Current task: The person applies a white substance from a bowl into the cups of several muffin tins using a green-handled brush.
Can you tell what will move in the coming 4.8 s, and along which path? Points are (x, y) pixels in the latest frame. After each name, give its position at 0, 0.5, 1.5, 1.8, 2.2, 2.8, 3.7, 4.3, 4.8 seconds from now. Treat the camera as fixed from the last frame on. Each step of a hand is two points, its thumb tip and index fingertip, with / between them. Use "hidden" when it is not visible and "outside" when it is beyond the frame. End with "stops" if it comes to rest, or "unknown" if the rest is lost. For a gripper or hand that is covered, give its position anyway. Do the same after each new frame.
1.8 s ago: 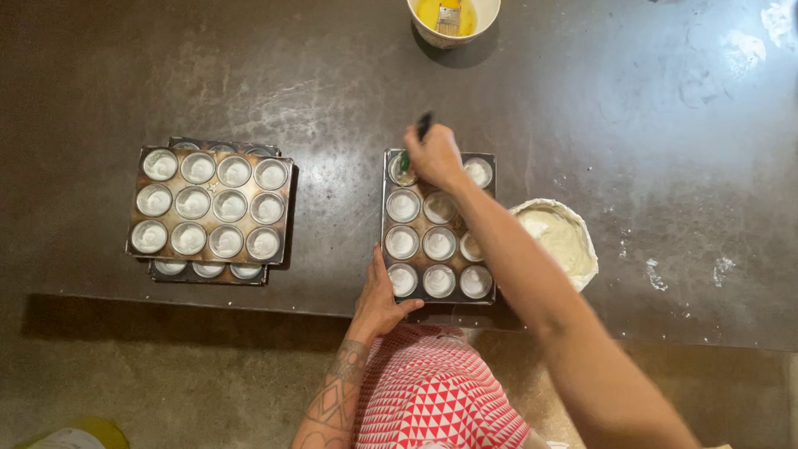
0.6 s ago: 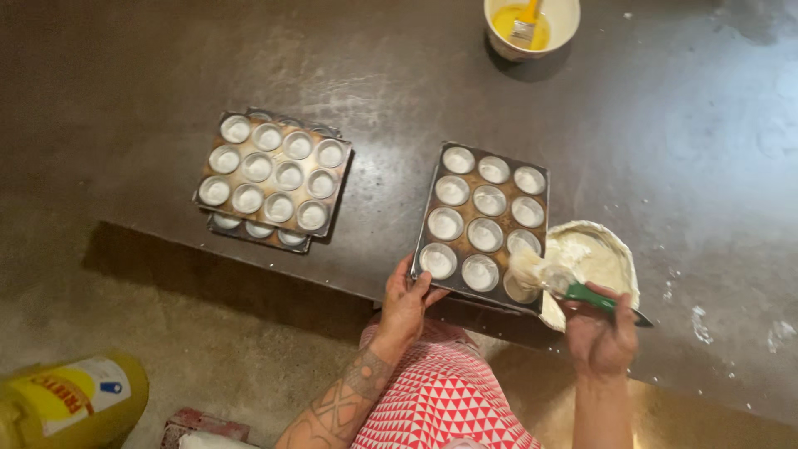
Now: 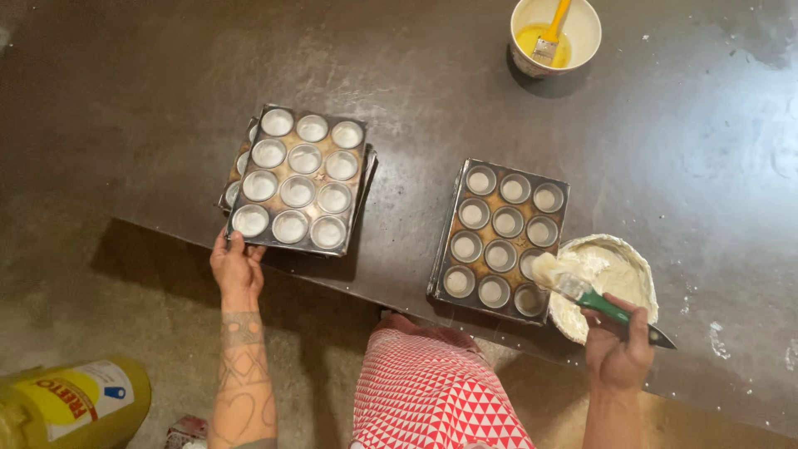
green-handled brush: (595, 301) (602, 340) (637, 324) (567, 346) (545, 313) (651, 320) (501, 305) (648, 356) (639, 309)
dark twelve-cup muffin tin: (301, 176) (296, 196) stops
left hand: (236, 231)/(235, 220) (238, 243)/(213, 241) (469, 329)/(428, 255) (473, 333)/(431, 258) (472, 329)/(429, 257) (471, 332)/(434, 260) (466, 332)/(431, 263) (450, 297)/(436, 271) (320, 342)/(297, 296)
right hand: (646, 314)/(610, 303) (637, 359)/(608, 336) (644, 320)/(638, 322) (580, 382)/(570, 362) (551, 299)/(539, 308) (656, 314)/(648, 316) (498, 297)/(496, 299) (674, 360)/(653, 349) (638, 304)/(633, 304)

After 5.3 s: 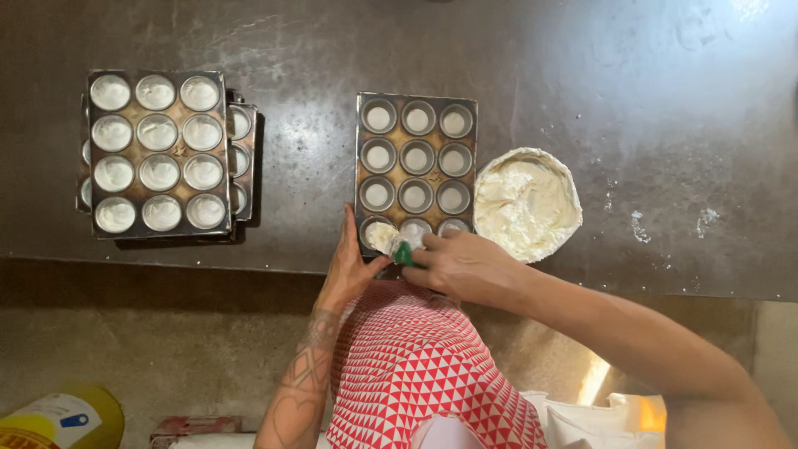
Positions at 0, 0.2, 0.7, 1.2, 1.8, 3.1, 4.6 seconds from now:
green-handled brush: (403, 253) (378, 244) (492, 229) (559, 199) (461, 209) (526, 211) (562, 198)
right hand: (439, 288)/(411, 270) (388, 270)/(375, 253) (533, 233)/(507, 222) (567, 192)/(563, 196) (476, 234)/(468, 223) (531, 225)/(529, 213) (576, 191)/(563, 192)

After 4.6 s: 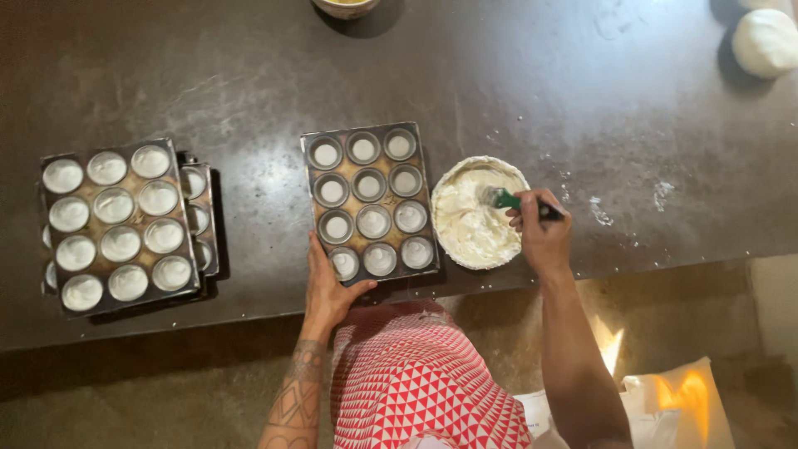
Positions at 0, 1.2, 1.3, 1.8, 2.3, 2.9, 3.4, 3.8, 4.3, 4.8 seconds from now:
green-handled brush: (515, 202) (543, 205) (542, 197) (462, 204) (416, 159) (532, 196) (430, 200) (366, 174) (501, 195) (514, 185)
right hand: (525, 193)/(515, 196) (561, 196)/(541, 198) (556, 188)/(542, 192) (469, 223)/(463, 204) (412, 145)/(414, 163) (538, 189)/(531, 192) (442, 224)/(435, 208) (358, 179)/(365, 173) (525, 194)/(509, 191) (514, 178)/(512, 182)

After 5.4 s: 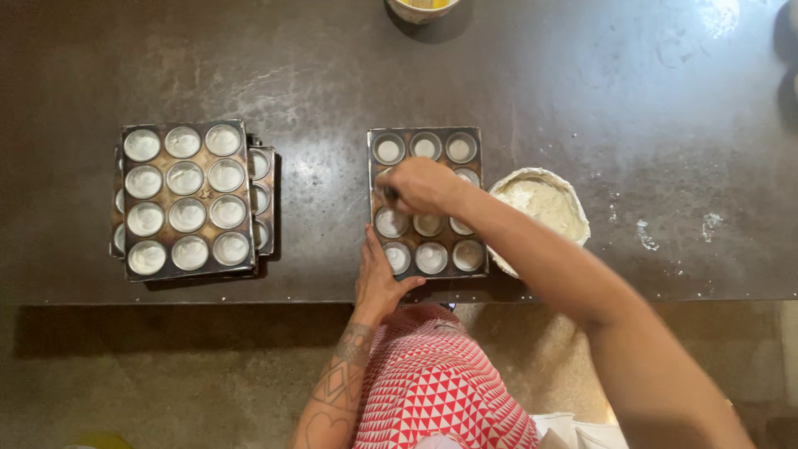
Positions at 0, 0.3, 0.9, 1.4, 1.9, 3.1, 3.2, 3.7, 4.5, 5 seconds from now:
green-handled brush: (389, 192) (423, 184) (588, 218) (544, 179) (470, 135) (483, 168) (457, 162) (451, 153) (564, 195) (398, 169)
right hand: (391, 197)/(384, 189) (455, 179)/(435, 179) (599, 213)/(586, 216) (553, 182)/(555, 175) (460, 132)/(464, 144) (514, 199)/(482, 180) (485, 183)/(456, 177) (486, 141)/(461, 144) (567, 192)/(563, 195) (406, 176)/(396, 171)

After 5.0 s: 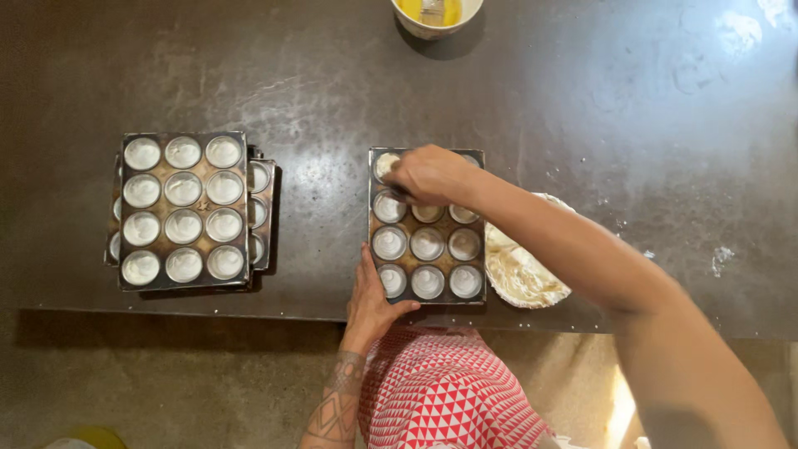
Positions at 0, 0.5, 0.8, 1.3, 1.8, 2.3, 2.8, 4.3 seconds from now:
green-handled brush: (395, 182) (472, 194) (479, 261) (504, 240) (612, 237) (542, 287) (525, 288) (582, 248)
dark twelve-cup muffin tin: (426, 226) (426, 226) (426, 226) (439, 212) (345, 176) (167, 182) (184, 205) (184, 205)
left hand: (417, 307)/(359, 243) (420, 303)/(361, 237) (423, 303)/(368, 241) (388, 270)/(373, 258) (334, 283)/(323, 253) (251, 222)/(228, 211) (244, 271)/(247, 266) (423, 295)/(369, 237)
right hand: (404, 190)/(393, 184) (513, 197)/(478, 187) (520, 257)/(486, 251) (535, 248)/(503, 235) (658, 267)/(622, 240) (575, 303)/(548, 273) (558, 309)/(535, 279) (593, 244)/(581, 240)

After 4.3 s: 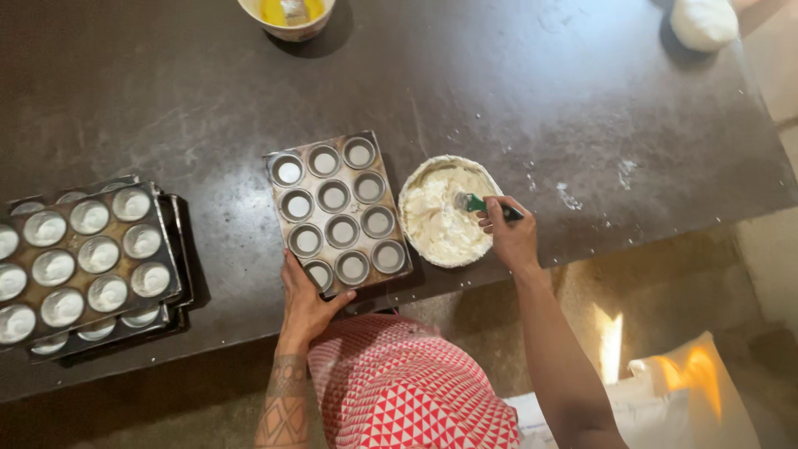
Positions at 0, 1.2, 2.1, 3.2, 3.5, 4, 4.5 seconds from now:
green-handled brush: (483, 206) (466, 246) (391, 278) (476, 200) (422, 250) (309, 295) (477, 241)
left hand: (352, 292)/(283, 250) (351, 293)/(277, 257) (347, 295)/(283, 259) (347, 298)/(288, 264) (346, 298)/(285, 264) (338, 300)/(291, 267) (349, 298)/(281, 266)
right hand: (489, 199)/(481, 199) (495, 246)/(471, 241) (424, 296)/(399, 290) (492, 191)/(483, 195) (437, 257)/(428, 246) (305, 303)/(313, 288) (493, 237)/(479, 235)

